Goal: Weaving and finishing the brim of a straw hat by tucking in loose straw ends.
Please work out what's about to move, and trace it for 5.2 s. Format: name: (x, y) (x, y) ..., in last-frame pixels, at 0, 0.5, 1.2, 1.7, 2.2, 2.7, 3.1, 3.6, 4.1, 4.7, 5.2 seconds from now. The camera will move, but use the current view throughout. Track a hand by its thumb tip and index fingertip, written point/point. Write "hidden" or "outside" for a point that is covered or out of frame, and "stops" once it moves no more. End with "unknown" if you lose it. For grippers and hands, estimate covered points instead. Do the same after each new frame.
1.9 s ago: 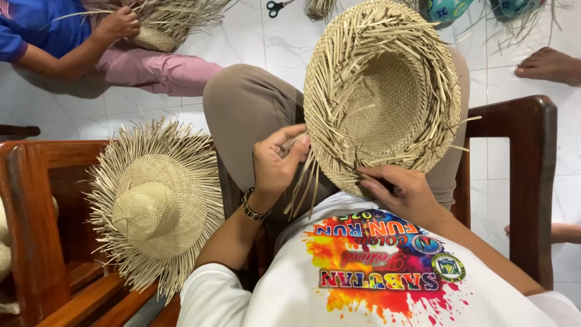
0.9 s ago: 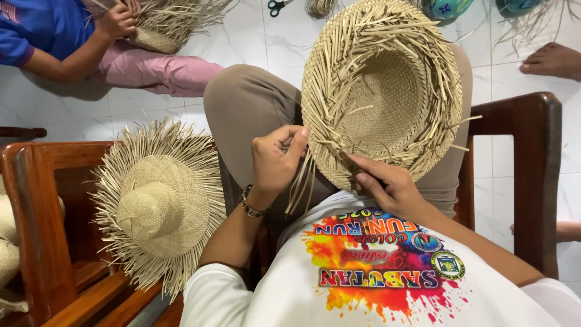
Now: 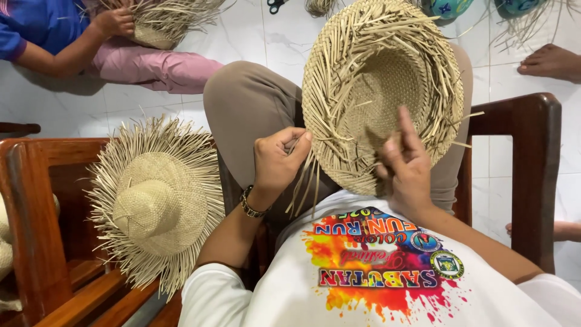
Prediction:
left hand: (308, 136)/(313, 140) (311, 148)/(311, 140) (311, 147)/(312, 141) (310, 149)/(311, 143) (309, 151)/(309, 146) (308, 149)/(308, 145) (308, 149)/(307, 145) (308, 149)/(309, 146) (308, 150)/(306, 147) (306, 146)/(306, 143) (306, 146)/(309, 142)
right hand: (388, 143)/(404, 109) (359, 175)/(340, 165) (360, 172)/(335, 160) (357, 167)/(338, 161) (357, 166)/(340, 161) (362, 170)/(339, 160) (362, 170)/(337, 160) (366, 171)/(340, 162) (358, 164)/(337, 161) (350, 173)/(333, 160) (354, 176)/(330, 158)

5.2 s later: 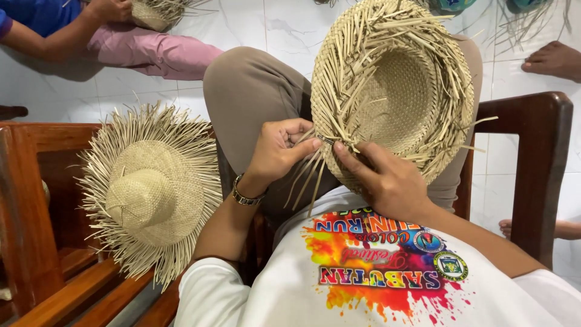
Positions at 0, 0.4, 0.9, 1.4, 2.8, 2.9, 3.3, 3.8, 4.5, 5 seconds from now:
woven straw hat with inward-folded ends: (392, 90) (393, 92) (393, 90) (392, 93) (402, 97) (403, 97) (402, 97) (404, 96) (403, 95) (396, 90)
thin metal weaving needle: (330, 140) (329, 137) (326, 133) (316, 130) (318, 134) (319, 133) (316, 132) hidden hidden hidden
left hand: (312, 140)/(315, 135) (313, 139)/(316, 133) (313, 132)/(319, 131) (314, 138)/(320, 137) (311, 129)/(312, 129) (311, 130)/(311, 130) (311, 129)/(310, 121) (326, 144)/(322, 145) (325, 133)/(326, 137) (317, 126)/(319, 124)
right hand: (362, 173)/(338, 153) (355, 166)/(336, 150) (342, 156)/(333, 141) (335, 147)/(319, 135) (351, 162)/(349, 136) (353, 161)/(351, 136) (349, 163)/(347, 138) (350, 162)/(348, 136) (368, 168)/(357, 177) (388, 180)/(370, 167)

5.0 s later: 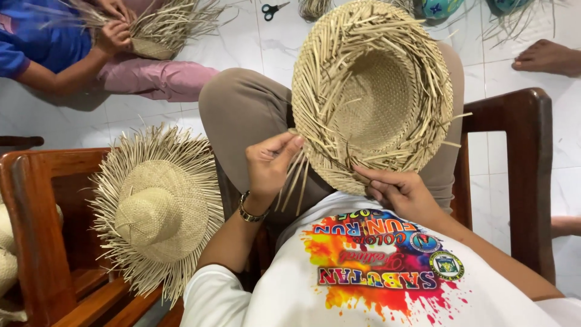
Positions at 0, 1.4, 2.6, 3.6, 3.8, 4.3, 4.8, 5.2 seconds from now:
woven straw hat with inward-folded ends: (372, 96) (297, 135) (326, 94) (343, 97) (343, 96) (343, 97) (344, 96) (345, 103)
left hand: (300, 134)/(303, 132) (239, 196)/(237, 192) (272, 156)/(271, 155) (282, 157)/(281, 158) stops
right hand: (375, 181)/(357, 170) (305, 208)/(291, 202) (323, 156)/(319, 145) (295, 150)/(313, 154) (300, 152)/(309, 140) (335, 177)/(313, 164) (330, 172)/(305, 162) (320, 167)/(310, 167)

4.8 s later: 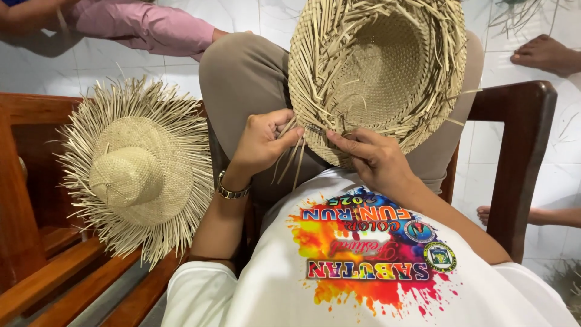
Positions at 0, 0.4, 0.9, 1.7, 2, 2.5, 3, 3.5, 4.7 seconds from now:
left hand: (299, 129)/(297, 133) (298, 128)/(296, 131) (294, 126)/(295, 125) (295, 127)/(303, 123) (281, 121)/(294, 129) (269, 139)/(281, 144) (286, 118)/(287, 123) (287, 116)/(290, 119) (304, 124)/(304, 125)
right hand: (349, 150)/(327, 137) (339, 143)/(330, 142) (331, 145)/(320, 141) (325, 144)/(310, 136) (324, 137)/(315, 127) (322, 140)/(314, 131) (324, 144)/(318, 136) (323, 144)/(316, 136) (339, 148)/(334, 143)

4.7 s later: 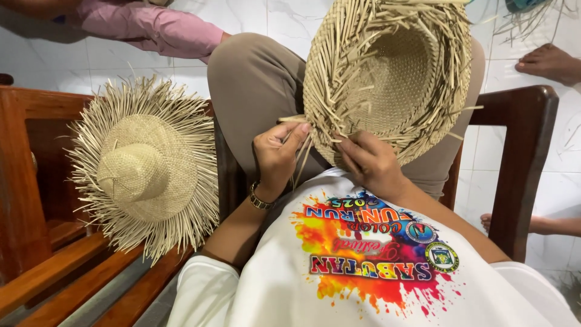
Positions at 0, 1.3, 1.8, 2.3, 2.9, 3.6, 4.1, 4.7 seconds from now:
right hand: (343, 147)/(338, 141) (372, 166)/(366, 159) (376, 166)/(370, 157) (377, 163)/(372, 155) (389, 136)/(379, 142) (346, 149)/(335, 143) (330, 143)/(324, 134) (373, 141)/(373, 136)

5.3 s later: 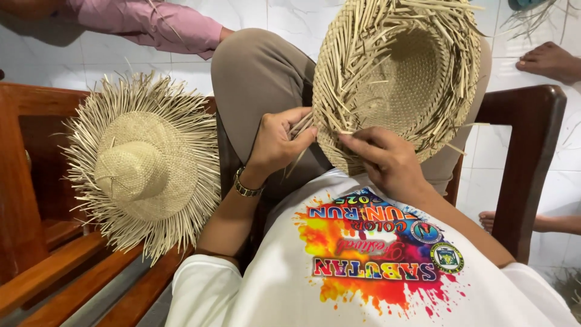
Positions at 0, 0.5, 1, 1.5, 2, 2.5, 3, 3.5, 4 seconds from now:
right hand: (356, 147)/(340, 139) (358, 148)/(340, 140) (351, 147)/(335, 137) (356, 149)/(337, 138) (361, 153)/(339, 140) (352, 146)/(338, 140) (354, 148)/(339, 140) (350, 142)/(337, 136) (335, 145)/(333, 134)

